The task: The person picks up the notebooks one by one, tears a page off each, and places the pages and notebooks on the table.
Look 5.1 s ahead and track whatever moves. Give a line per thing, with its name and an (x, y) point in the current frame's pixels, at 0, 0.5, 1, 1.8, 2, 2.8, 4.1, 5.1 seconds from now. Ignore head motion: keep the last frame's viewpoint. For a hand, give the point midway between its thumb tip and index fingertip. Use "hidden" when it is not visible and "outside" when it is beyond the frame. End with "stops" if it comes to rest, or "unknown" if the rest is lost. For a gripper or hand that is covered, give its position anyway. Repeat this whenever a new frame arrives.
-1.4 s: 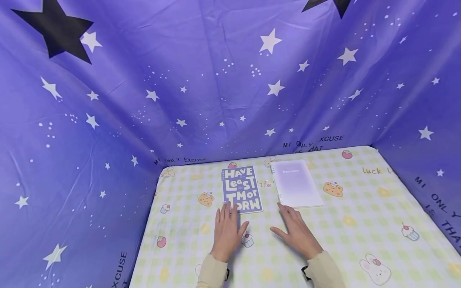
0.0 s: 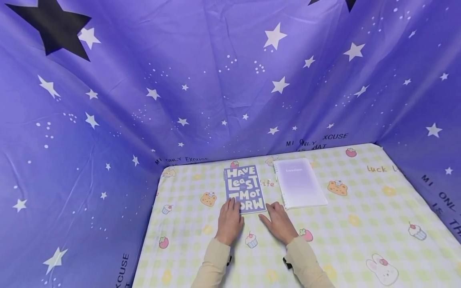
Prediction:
purple spiral notebook with large white lettering: (245, 190) (244, 190) (244, 190) (245, 190) (244, 189) (243, 188) (240, 184) (231, 186)
left hand: (247, 211) (245, 208) (244, 209) (244, 208) (244, 207) (244, 207) (238, 203) (227, 209)
right hand: (269, 210) (269, 210) (269, 210) (267, 207) (268, 206) (260, 200) (245, 196) (237, 206)

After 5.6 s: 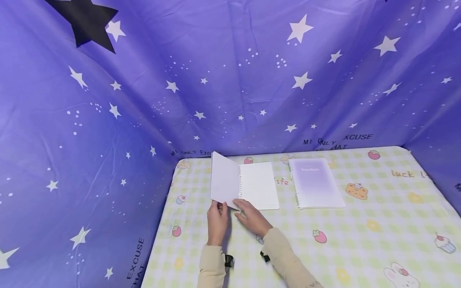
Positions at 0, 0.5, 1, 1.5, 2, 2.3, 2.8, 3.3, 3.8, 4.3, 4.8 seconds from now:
left hand: (231, 203) (216, 196) (212, 199) (210, 205) (212, 210) (213, 211) (220, 198) (235, 181) (238, 176) (239, 171) (240, 172)
right hand: (241, 208) (236, 206) (239, 207) (241, 209) (242, 212) (241, 212) (248, 205) (259, 208) stops

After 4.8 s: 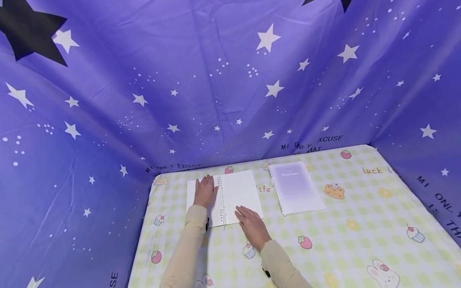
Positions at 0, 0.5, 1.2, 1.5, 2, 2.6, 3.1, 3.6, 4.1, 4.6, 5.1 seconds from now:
left hand: (220, 182) (220, 180) (215, 181) (205, 181) (202, 182) (199, 182) (201, 184) (201, 185) (201, 184) (211, 191) (220, 198)

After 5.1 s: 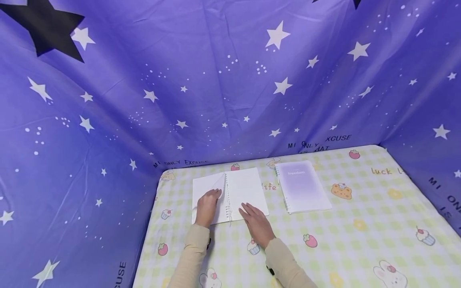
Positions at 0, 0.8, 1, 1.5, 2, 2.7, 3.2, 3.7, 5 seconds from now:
white notebook page: (215, 194) (218, 194) (218, 195) (219, 201) (218, 210) (216, 221) (216, 225) (218, 229) (225, 236)
left hand: (225, 194) (232, 199) (233, 200) (234, 210) (228, 224) (223, 237) (223, 243) (226, 250) (234, 263)

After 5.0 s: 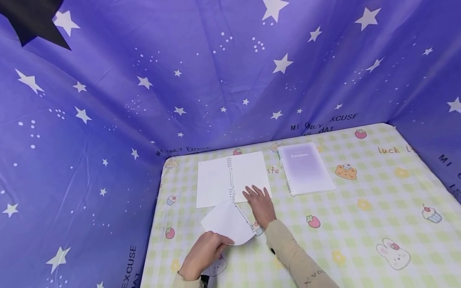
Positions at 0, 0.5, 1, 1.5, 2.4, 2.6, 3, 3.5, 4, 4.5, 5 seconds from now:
white notebook page: (228, 222) (228, 223) (238, 222) (232, 224) (236, 217) (237, 221) (241, 225) (246, 237) (248, 240) stops
left hand: (237, 247) (236, 242) (235, 237) (224, 216) (215, 205) (218, 209) (224, 214) (231, 222) (232, 227) (231, 225) (213, 210)
right hand: (251, 198) (251, 198) (254, 198) (258, 193) (257, 206) (257, 209) (261, 203) (265, 207) (265, 215) (265, 216) (258, 210)

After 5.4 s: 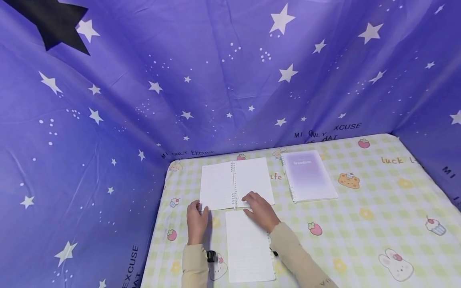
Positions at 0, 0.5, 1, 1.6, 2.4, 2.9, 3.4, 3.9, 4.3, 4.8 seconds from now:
left hand: (208, 205) (206, 205) (207, 206) (206, 205) (205, 200) (205, 196) (211, 191) (217, 187) (224, 186) (230, 185)
right hand: (249, 206) (237, 203) (236, 203) (235, 201) (236, 203) (234, 200) (232, 199) (231, 197) (230, 193) (230, 187)

